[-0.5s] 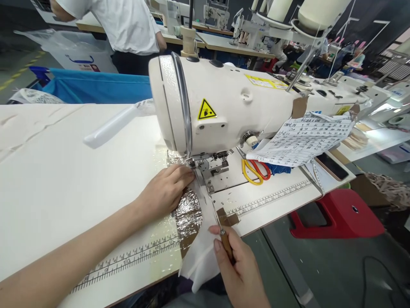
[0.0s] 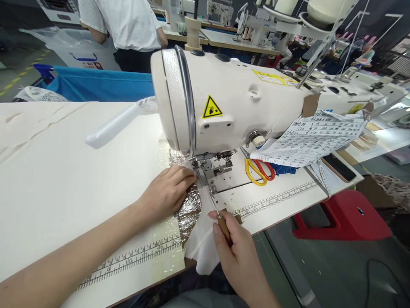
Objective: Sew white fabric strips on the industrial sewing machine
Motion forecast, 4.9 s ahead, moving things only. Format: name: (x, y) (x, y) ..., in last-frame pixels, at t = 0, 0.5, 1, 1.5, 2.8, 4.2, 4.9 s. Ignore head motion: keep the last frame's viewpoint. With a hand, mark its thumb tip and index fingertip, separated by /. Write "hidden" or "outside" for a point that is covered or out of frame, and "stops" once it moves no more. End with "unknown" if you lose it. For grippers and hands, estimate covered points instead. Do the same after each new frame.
wooden-handled awl: (220, 218) (214, 208) (210, 203) (182, 236) (208, 190) (205, 183) (202, 180)
white fabric piece: (204, 235) (199, 226) (195, 219) (176, 241) (193, 201) (191, 198) (191, 197)
left hand: (187, 184)/(198, 179) (191, 189)/(198, 182) (189, 185)/(196, 173) (193, 169)/(190, 173) (192, 169)/(192, 172) (191, 169)/(186, 172) (190, 172)/(190, 167)
right hand: (217, 225)/(207, 216) (213, 213)/(203, 209) (208, 208)/(198, 201) (186, 243)/(171, 233) (214, 201)/(209, 190) (208, 196)/(203, 186) (207, 198)/(204, 186)

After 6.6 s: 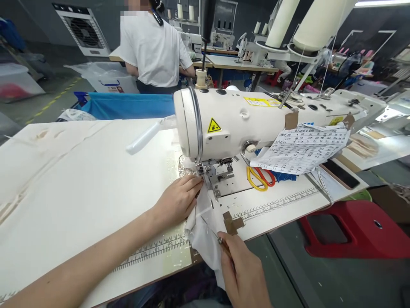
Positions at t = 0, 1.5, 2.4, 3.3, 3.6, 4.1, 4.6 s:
wooden-handled awl: (220, 240) (212, 218) (210, 211) (235, 211) (236, 211) (234, 211) (230, 213)
white fabric piece: (205, 227) (206, 225) (197, 211) (191, 179) (189, 175) (186, 170) (184, 164)
left hand: (197, 192)/(204, 181) (202, 206)/(208, 191) (190, 189)/(200, 181) (201, 203)/(206, 188) (202, 204)/(206, 188) (203, 206)/(207, 189) (202, 201)/(204, 185)
right hand: (227, 251)/(216, 237) (221, 225)/(210, 216) (214, 215)/(206, 208) (230, 213)/(223, 210) (230, 213)/(224, 209) (229, 214)/(223, 209) (227, 216)/(221, 207)

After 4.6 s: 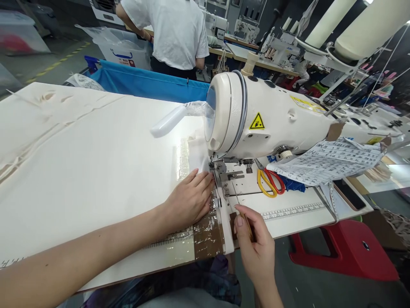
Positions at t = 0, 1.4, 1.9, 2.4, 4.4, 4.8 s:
wooden-handled awl: (243, 216) (216, 224) (198, 223) (177, 221) hidden hidden
white fabric piece: (199, 156) (197, 146) stops
white fabric piece: hidden hidden outside outside (217, 247) (215, 239)
left hand: (212, 197)/(215, 181) (194, 193)/(195, 184) outside outside (212, 202)/(212, 178) (213, 196)/(212, 174)
right hand: (238, 219)/(234, 208) (215, 226)/(206, 216) unknown

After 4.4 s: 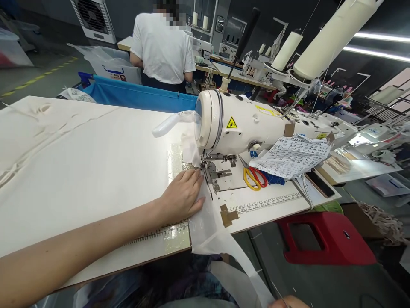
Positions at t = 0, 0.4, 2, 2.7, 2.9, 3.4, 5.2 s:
wooden-handled awl: hidden hidden hidden (230, 227) (223, 233) (224, 234) hidden
white fabric piece: (210, 235) (208, 228) (217, 214) (214, 214) (206, 221) (205, 217) (201, 221)
left hand: (204, 196)/(203, 176) (204, 191)/(203, 172) (205, 195)/(205, 184) (197, 183)/(202, 179) (198, 184)/(202, 177) (200, 181)/(203, 171) (198, 170)/(200, 174)

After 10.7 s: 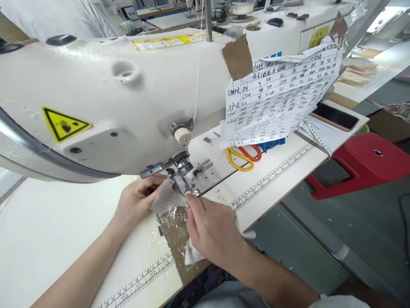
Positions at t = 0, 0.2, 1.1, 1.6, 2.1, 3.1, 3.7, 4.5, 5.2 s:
wooden-handled awl: (185, 197) (185, 197) (184, 196) (185, 196) (185, 196) (185, 197) (210, 258) (234, 272) (221, 263)
white fabric piece: (169, 202) (169, 202) (171, 203) (170, 202) (170, 202) (172, 207) (182, 230) (195, 245) (194, 260)
left hand: (167, 185)/(167, 186) (167, 185)/(167, 187) (171, 186)/(168, 184) (168, 184)/(168, 186) (168, 184)/(168, 186) (169, 185)/(167, 187) (163, 201)/(175, 192) (166, 211)/(176, 191) (161, 206)/(175, 187)
right hand: (193, 210)/(186, 200) (193, 209)/(186, 200) (190, 208)/(186, 198) (192, 209)/(187, 199) (192, 209)/(186, 201) (192, 208)/(188, 200) (220, 262)/(207, 263) (237, 276)/(218, 267) (208, 277)/(209, 275)

